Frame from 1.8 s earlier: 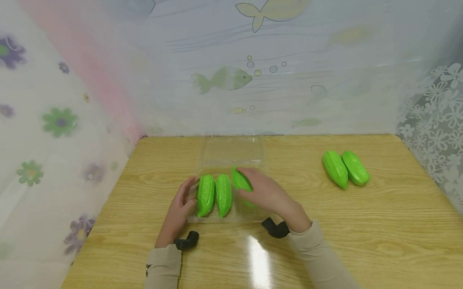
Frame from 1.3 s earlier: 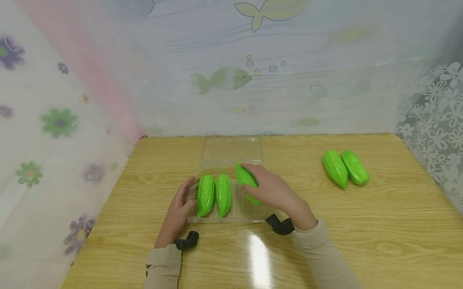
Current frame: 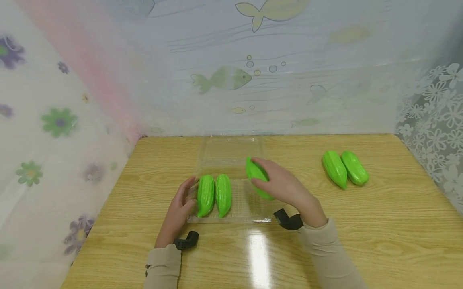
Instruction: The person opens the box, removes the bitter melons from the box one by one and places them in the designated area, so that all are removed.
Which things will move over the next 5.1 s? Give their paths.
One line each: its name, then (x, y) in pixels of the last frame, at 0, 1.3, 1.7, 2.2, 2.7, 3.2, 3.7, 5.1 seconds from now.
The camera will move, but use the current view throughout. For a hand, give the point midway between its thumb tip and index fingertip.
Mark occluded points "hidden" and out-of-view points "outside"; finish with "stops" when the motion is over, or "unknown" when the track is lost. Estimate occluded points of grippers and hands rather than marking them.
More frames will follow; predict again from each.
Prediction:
green bitter melon: (259, 179) (274, 172) (278, 170) (288, 168) (301, 166) (307, 164) (311, 165) (316, 168)
right hand: (250, 169) (263, 160) (269, 159) (278, 157) (292, 154) (299, 153) (303, 155) (309, 160)

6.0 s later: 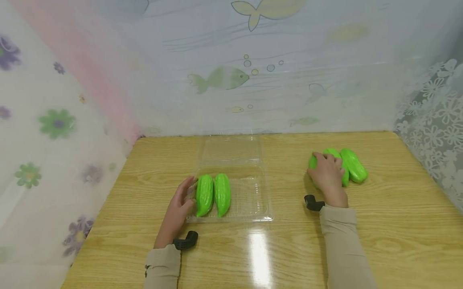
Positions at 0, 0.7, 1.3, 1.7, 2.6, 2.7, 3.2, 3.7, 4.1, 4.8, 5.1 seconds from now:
right hand: (310, 161) (311, 157) (306, 147) (300, 145) (279, 149) (277, 149) (264, 152) (252, 156) (241, 163) (227, 173) (220, 178)

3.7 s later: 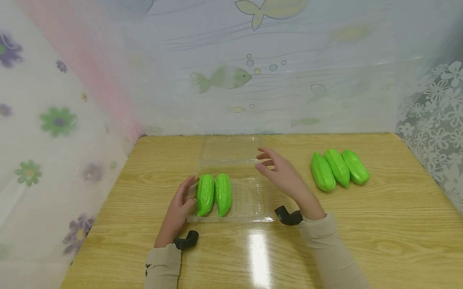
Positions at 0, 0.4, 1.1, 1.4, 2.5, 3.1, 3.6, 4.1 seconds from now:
right hand: (254, 156) (243, 163) (229, 173) (222, 178) (218, 190) (216, 194) stops

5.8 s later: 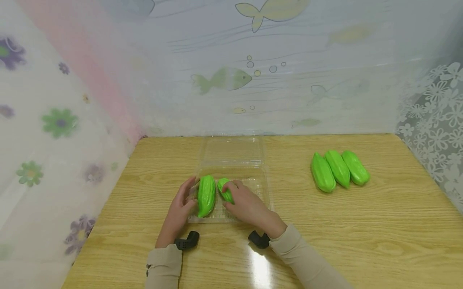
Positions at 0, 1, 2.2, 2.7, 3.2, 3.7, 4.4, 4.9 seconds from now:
green bitter melon: (229, 195) (229, 190) (226, 190) (227, 188) (230, 185) (242, 176) (280, 158) (297, 162)
right hand: (222, 197) (223, 192) (220, 194) (222, 191) (224, 188) (236, 178) (274, 157) (293, 155)

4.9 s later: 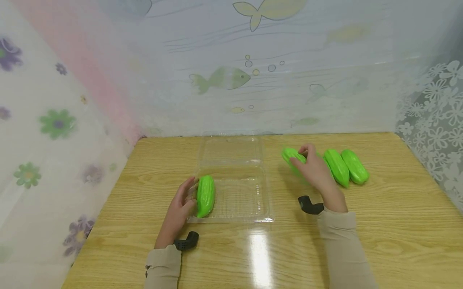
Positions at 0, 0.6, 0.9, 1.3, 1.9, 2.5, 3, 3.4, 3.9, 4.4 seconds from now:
green bitter melon: (296, 162) (301, 165) (302, 167) (303, 170) (303, 171) stops

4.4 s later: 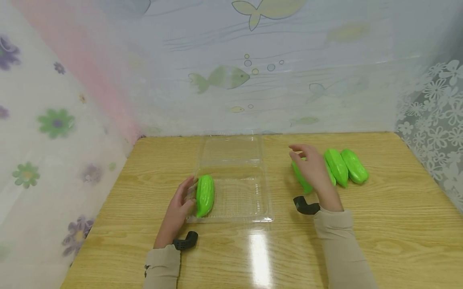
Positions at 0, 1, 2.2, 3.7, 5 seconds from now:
right hand: (287, 149) (258, 158) (231, 170) (208, 194) (203, 192)

